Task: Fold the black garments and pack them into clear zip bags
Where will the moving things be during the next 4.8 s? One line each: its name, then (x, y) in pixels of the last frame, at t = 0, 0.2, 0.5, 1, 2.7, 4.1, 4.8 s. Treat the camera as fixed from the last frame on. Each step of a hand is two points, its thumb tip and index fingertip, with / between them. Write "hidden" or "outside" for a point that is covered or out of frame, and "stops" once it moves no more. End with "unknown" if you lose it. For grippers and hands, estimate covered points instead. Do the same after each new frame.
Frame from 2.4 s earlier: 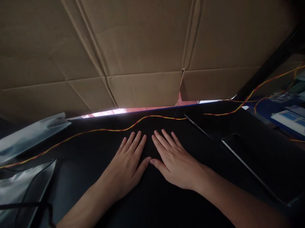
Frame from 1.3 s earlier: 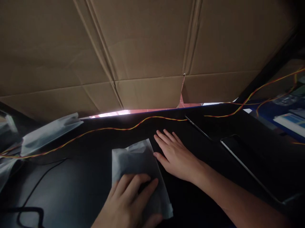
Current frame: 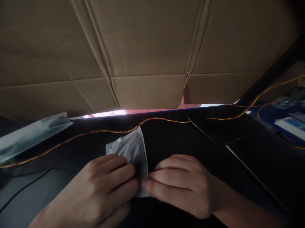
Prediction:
frosted clear zip bag: (129, 158) (128, 160) (138, 174) hidden (25, 193) stops
black garment: (131, 165) (130, 165) (137, 177) hidden (154, 163) (150, 187) (167, 188)
right hand: (153, 191)/(143, 186) (156, 188)/(146, 187) (157, 162)/(158, 166) (167, 152)/(165, 147) (161, 154)/(158, 147) (193, 206)/(189, 213) (214, 172)/(216, 167)

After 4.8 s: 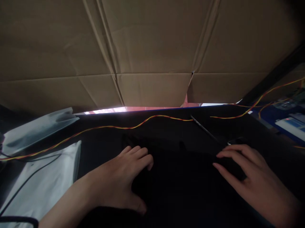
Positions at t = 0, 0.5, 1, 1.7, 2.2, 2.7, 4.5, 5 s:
black garment: (174, 181) (166, 183) (164, 185) (166, 171) (167, 174) (170, 177) (174, 177) (175, 177)
left hand: (144, 206)/(148, 175) (152, 170)/(151, 150) (157, 174)/(155, 139) (156, 170)/(160, 144) unknown
right hand: (219, 166)/(220, 162) (196, 204)/(184, 203) (184, 171)/(177, 168) (183, 142)/(172, 140) (185, 141)/(176, 143) (181, 137)/(170, 130) (206, 161)/(202, 151) unknown

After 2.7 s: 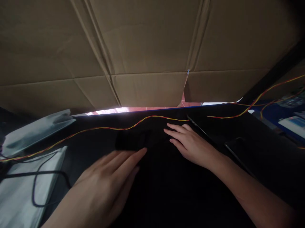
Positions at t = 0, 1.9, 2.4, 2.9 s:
left hand: (135, 174)/(147, 153) (132, 171)/(146, 158) (165, 174)/(173, 161) (159, 168)/(170, 157)
right hand: (172, 139)/(163, 131) (198, 163)/(194, 153) unknown

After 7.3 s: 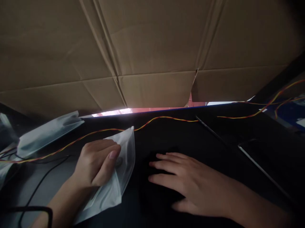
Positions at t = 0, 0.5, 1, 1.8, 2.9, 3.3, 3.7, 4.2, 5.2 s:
frosted clear zip bag: (112, 177) (129, 179) (133, 170) (123, 176) (127, 190) (127, 187) (136, 180) (152, 187) (141, 185)
black garment: (164, 187) (167, 152) (159, 172) (161, 163) (156, 185) (149, 183) (144, 183) (147, 184) (142, 183)
left hand: (114, 148)/(107, 166) (135, 159)/(137, 165) (148, 184)/(149, 172) (139, 151)/(135, 167) (147, 161)/(156, 151) (151, 165)/(161, 142) (144, 220)/(157, 148) (160, 203)/(162, 148) (147, 218)/(156, 146)
right hand: (170, 213)/(149, 181) (178, 156)/(162, 141) (160, 180)/(151, 166) (167, 166)/(157, 154) (157, 218)/(145, 188) (142, 201)/(139, 170) (147, 212)/(143, 187) (137, 210)/(124, 182) (166, 210)/(150, 181)

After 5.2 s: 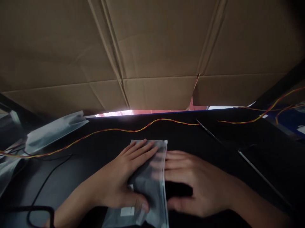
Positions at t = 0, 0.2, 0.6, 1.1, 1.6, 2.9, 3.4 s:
frosted clear zip bag: (142, 184) (140, 177) (140, 184) (138, 200) (141, 198) (64, 180) (64, 180)
black garment: (143, 182) (142, 176) (141, 183) (139, 201) (141, 200) hidden hidden
left hand: (146, 216)/(157, 148) (146, 206)/(152, 140) (150, 205)/(161, 154) (150, 158)/(151, 157) (147, 154)/(147, 158) (149, 212)/(155, 192) (158, 165)/(162, 141)
right hand: (165, 209)/(150, 180) (165, 185)/(158, 175) (159, 188)/(155, 188) (158, 162)/(161, 171) (153, 175)/(166, 186) (165, 167)/(169, 170) (161, 171)/(156, 147)

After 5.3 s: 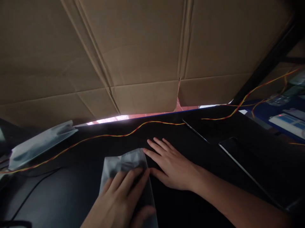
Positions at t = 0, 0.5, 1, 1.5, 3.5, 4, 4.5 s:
frosted clear zip bag: (128, 181) (120, 173) (129, 165) (143, 178) (28, 188) stops
black garment: (130, 184) (127, 170) (129, 167) (146, 182) (159, 157) (155, 156) (145, 165)
left hand: (149, 197)/(153, 168) (132, 161)/(142, 148) (120, 193)/(126, 193) (145, 220)/(150, 191) unknown
right hand: (147, 170)/(143, 149) (138, 196)/(145, 191) (146, 173)/(143, 178) (161, 147)/(159, 147) (153, 183)/(151, 154) (172, 141)/(162, 127) (166, 148)/(156, 145)

